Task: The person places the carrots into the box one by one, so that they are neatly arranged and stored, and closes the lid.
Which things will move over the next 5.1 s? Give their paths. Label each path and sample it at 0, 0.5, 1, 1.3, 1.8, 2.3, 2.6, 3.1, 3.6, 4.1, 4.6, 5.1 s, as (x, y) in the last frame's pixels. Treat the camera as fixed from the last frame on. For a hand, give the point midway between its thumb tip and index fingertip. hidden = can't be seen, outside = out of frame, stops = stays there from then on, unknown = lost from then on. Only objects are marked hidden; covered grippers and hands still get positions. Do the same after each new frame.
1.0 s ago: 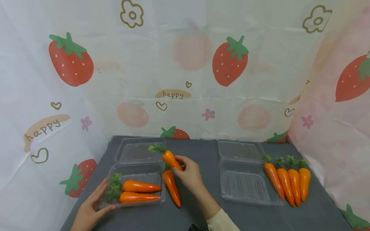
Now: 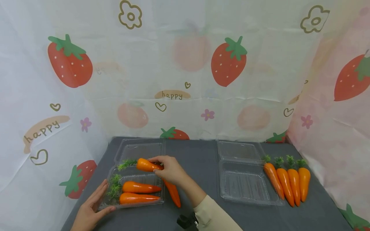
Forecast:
orange carrot with green top: (147, 166) (139, 171) (137, 174) stops
right hand: (151, 162) (145, 166) (142, 169) (142, 169) (140, 170) (140, 171) (140, 171) (139, 172) (139, 170) (142, 170) (151, 169) (164, 171)

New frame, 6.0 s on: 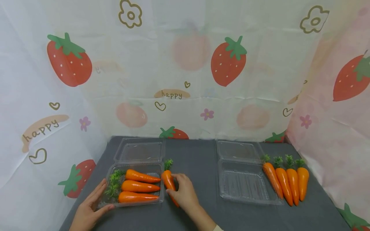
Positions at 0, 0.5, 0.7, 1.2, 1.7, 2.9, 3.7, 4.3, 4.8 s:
orange carrot with green top: (169, 182) (169, 182) (170, 181) (171, 180) (175, 175) (170, 168) (161, 166) (150, 168) (138, 175)
right hand: (168, 178) (168, 179) (169, 178) (172, 177) (176, 174) (174, 167) (165, 164) (156, 166) (147, 171)

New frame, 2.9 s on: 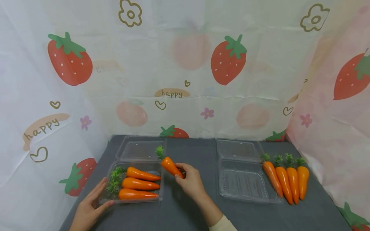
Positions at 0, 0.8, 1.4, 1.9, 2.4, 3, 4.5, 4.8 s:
orange carrot with green top: (171, 167) (161, 164) (150, 167) (138, 173) (133, 182) (131, 184) stops
right hand: (174, 166) (165, 163) (157, 165) (147, 170) (141, 176) (138, 179) stops

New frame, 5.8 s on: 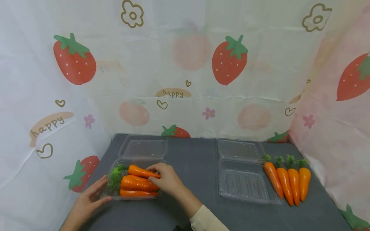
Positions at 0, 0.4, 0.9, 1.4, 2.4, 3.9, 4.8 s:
left hand: (115, 182) (112, 182) (110, 176) (110, 167) (120, 155) stops
right hand: (148, 170) (152, 167) (157, 164) (163, 159) (166, 154) stops

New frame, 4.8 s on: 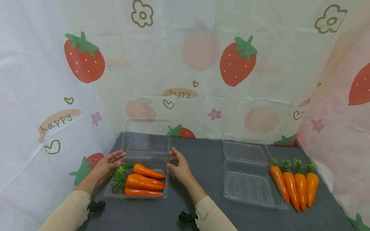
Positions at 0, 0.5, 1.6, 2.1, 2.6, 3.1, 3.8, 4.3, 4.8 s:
clear plastic clamshell box: (142, 167) (142, 168) (139, 174) (139, 175) stops
right hand: (169, 152) (168, 153) (167, 156) (169, 155) (168, 157) (167, 157) (168, 159) (167, 164) (166, 169)

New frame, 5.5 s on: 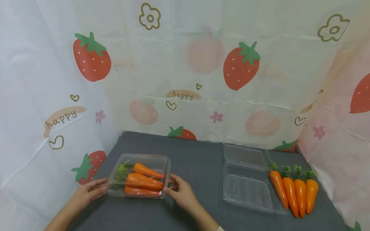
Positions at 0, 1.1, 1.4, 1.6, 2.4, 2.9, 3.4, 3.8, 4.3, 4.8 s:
left hand: (111, 179) (114, 185) (114, 185) (115, 185) (117, 181) (116, 178) (113, 164) (130, 159) (154, 158) (176, 165)
right hand: (166, 176) (162, 184) (163, 184) (163, 184) (164, 180) (169, 178) (177, 177) (189, 175) (207, 173) (224, 175)

